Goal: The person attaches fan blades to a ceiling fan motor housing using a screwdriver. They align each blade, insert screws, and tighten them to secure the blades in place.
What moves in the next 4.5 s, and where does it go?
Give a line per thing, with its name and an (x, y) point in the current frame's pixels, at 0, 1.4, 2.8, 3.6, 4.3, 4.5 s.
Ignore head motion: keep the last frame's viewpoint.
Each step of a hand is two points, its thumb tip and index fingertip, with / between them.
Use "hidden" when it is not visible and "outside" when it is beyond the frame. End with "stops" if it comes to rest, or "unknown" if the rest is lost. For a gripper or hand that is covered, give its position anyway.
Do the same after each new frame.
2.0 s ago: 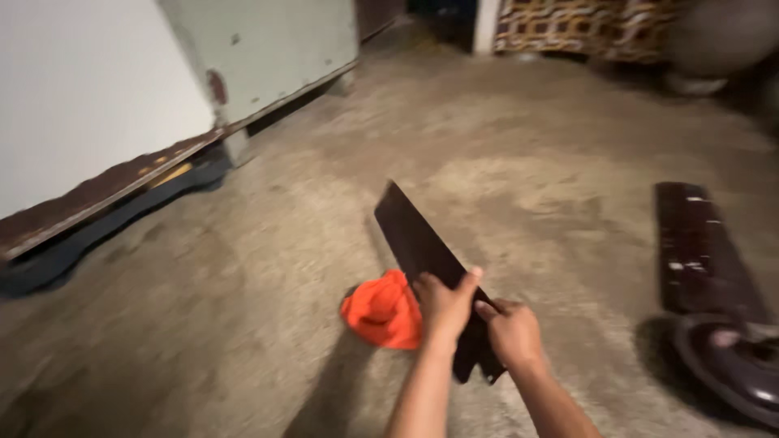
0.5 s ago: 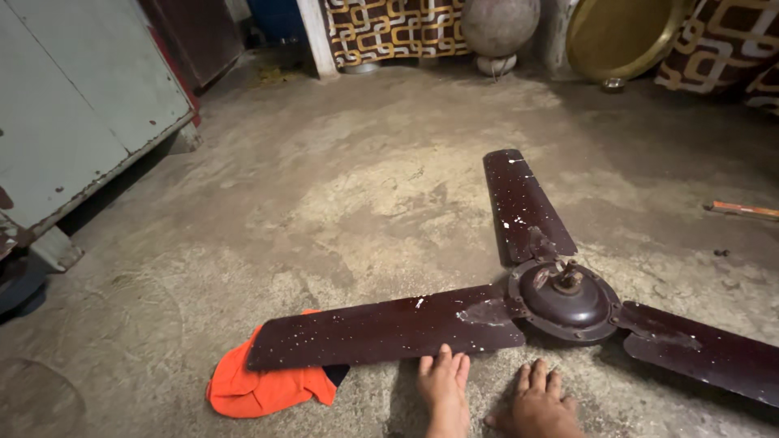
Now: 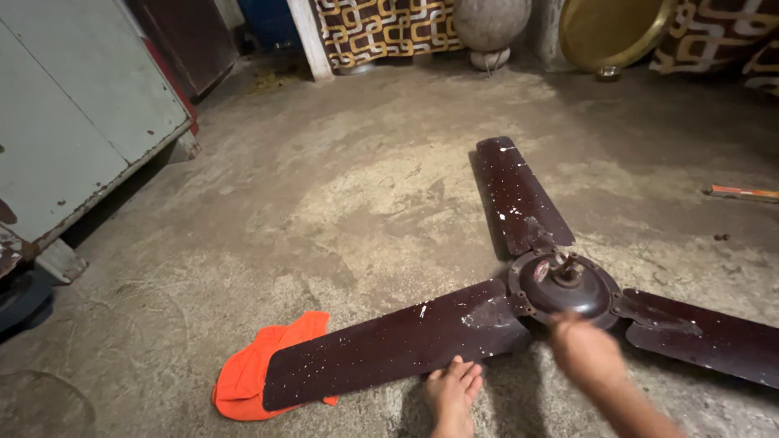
dark brown speckled fan blade: (392, 346) (385, 318) (415, 310) stops
left hand: (457, 359)/(461, 363) (438, 333)/(443, 336) (647, 327)/(658, 309) (702, 322)/(680, 268) (748, 311)/(684, 261) (748, 311)/(684, 261)
right hand: (558, 343)/(558, 329) (553, 331)/(535, 308) (681, 346)/(703, 323) (717, 272)/(721, 258) (733, 254)/(715, 249) (738, 256)/(734, 259)

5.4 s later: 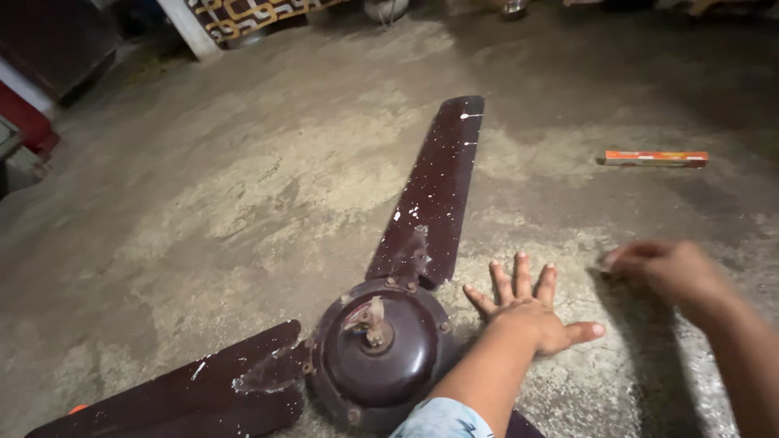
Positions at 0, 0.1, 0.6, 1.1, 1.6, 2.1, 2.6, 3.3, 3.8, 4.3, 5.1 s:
dark brown speckled fan blade: (177, 404) (177, 404) (177, 404) (177, 404) (163, 417) outside outside outside stops
ceiling fan motor with two blades: (381, 350) (381, 350) (381, 350) (330, 403) (373, 363) stops
left hand: (606, 331)/(548, 263) (605, 335)/(549, 264) (567, 346)/(533, 291) (339, 365)/(351, 346) (306, 394)/(334, 386) (304, 399)/(320, 389) (295, 402)/(312, 390) (294, 399)/(310, 394) (294, 401)/(310, 396) (291, 401)/(308, 392) (293, 400)/(309, 387)
right hand: (626, 264)/(625, 260) (606, 275)/(607, 265) (600, 281)/(595, 293) (433, 321)/(428, 324) (377, 337)/(378, 326) (383, 342)/(390, 334) (367, 343)/(367, 330) (357, 330)/(358, 326) (376, 323)/(376, 319) (362, 327)/(381, 319) (341, 335)/(351, 326)

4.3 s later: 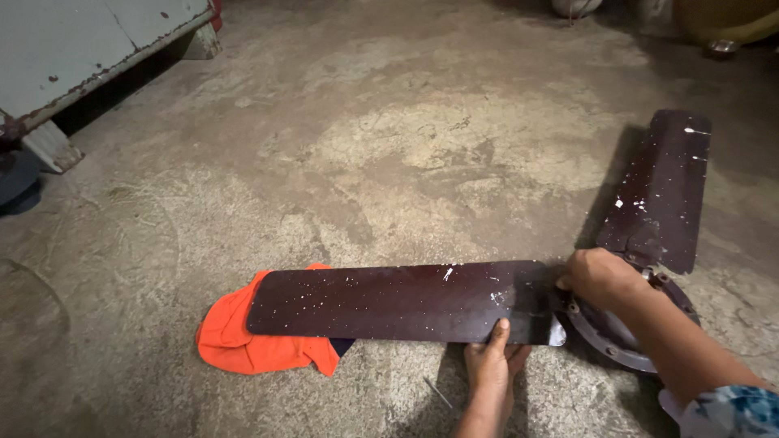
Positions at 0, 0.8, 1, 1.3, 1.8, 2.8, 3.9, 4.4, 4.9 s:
right hand: (561, 283)/(576, 282) (565, 281)/(567, 278) (562, 265)/(570, 272) (588, 299)/(573, 295) (592, 306)/(594, 296) (575, 311)/(570, 297) (574, 306)/(562, 297) (575, 309)/(568, 302) (575, 304)/(577, 297)

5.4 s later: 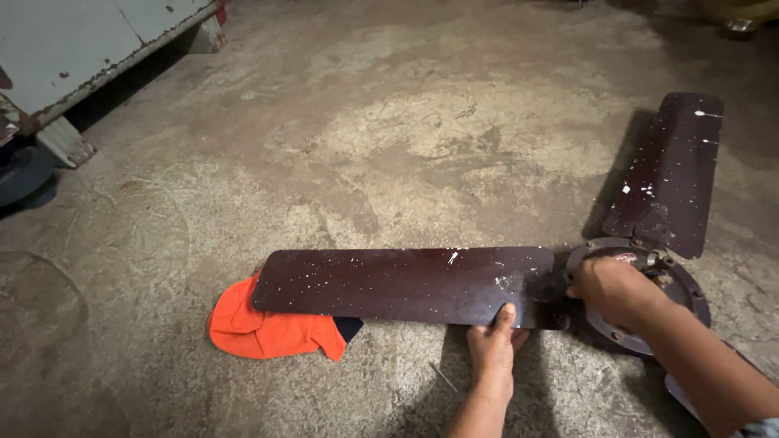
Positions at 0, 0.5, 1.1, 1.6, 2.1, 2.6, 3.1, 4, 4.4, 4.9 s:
left hand: (510, 306)/(510, 303) (510, 308)/(509, 305) (510, 305)/(509, 303) (511, 305)/(512, 304) (510, 306)/(510, 303) (510, 305)/(510, 305) (510, 307)/(510, 305) (545, 321)/(543, 310) (558, 342)/(563, 345) (590, 358)/(556, 319)
right hand: (571, 292)/(593, 288) (583, 292)/(587, 288) (583, 292)/(577, 288) (587, 261)/(587, 292) (576, 292)/(570, 285) (576, 293)/(592, 292) (590, 276)/(587, 284) (610, 312)/(593, 298) (569, 360)/(561, 350) (607, 378)/(599, 373)

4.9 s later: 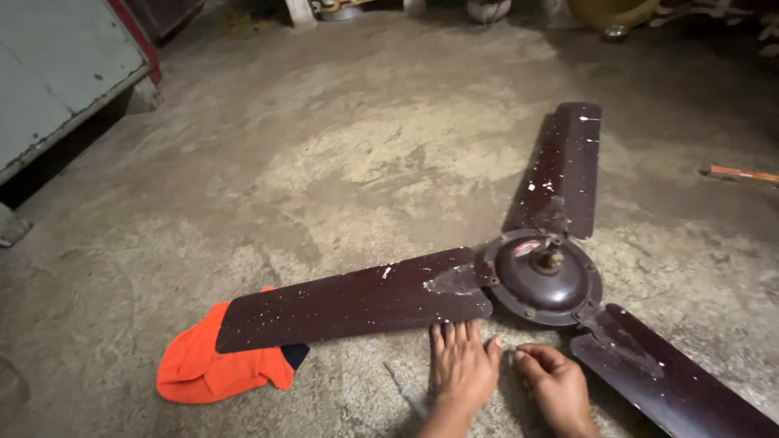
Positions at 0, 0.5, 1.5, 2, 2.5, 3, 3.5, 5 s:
small rusty screw: hidden hidden (488, 348) (495, 330) (496, 332) (494, 337) (498, 337) hidden
left hand: (497, 340)/(469, 311) (478, 364)/(485, 336) (488, 357)/(487, 353) (488, 329)/(490, 316) (487, 332)/(490, 320) (486, 333)/(490, 320) (490, 338)/(495, 334) (503, 333)/(503, 299)
right hand: (521, 355)/(516, 352) (519, 356)/(518, 350) (501, 347)/(497, 341) (502, 338)/(503, 330) (504, 340)/(504, 333) (498, 342)/(499, 333) (499, 341)/(500, 333) (517, 306)/(520, 293)

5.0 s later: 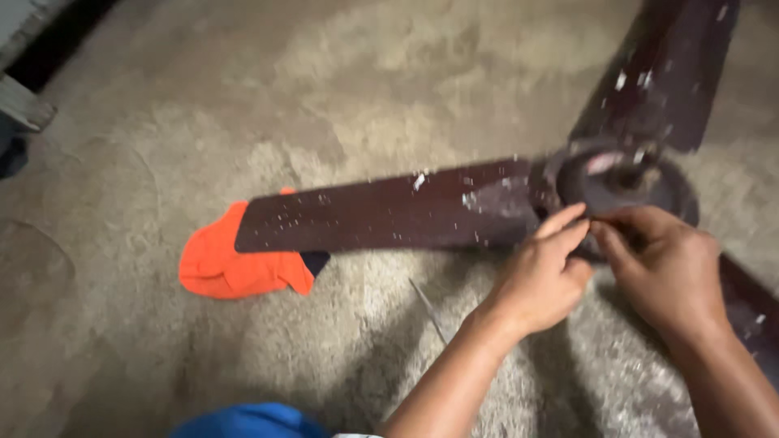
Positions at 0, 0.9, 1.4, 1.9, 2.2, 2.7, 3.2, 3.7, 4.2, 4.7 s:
dark brown speckled fan blade: (392, 212) (380, 224) stops
left hand: (580, 262)/(583, 222) (582, 285)/(529, 197) (571, 296)/(529, 200) (566, 302)/(530, 201) (565, 302)/(530, 203) (563, 305)/(531, 204) stops
right hand: (602, 231)/(608, 216) (561, 213)/(566, 201) (572, 206)/(573, 197) (558, 215)/(557, 210) (559, 215)/(557, 210) (559, 214)/(555, 208) (558, 217)/(555, 211) (557, 213)/(566, 208) (557, 206)/(568, 206) (553, 212)/(560, 216)

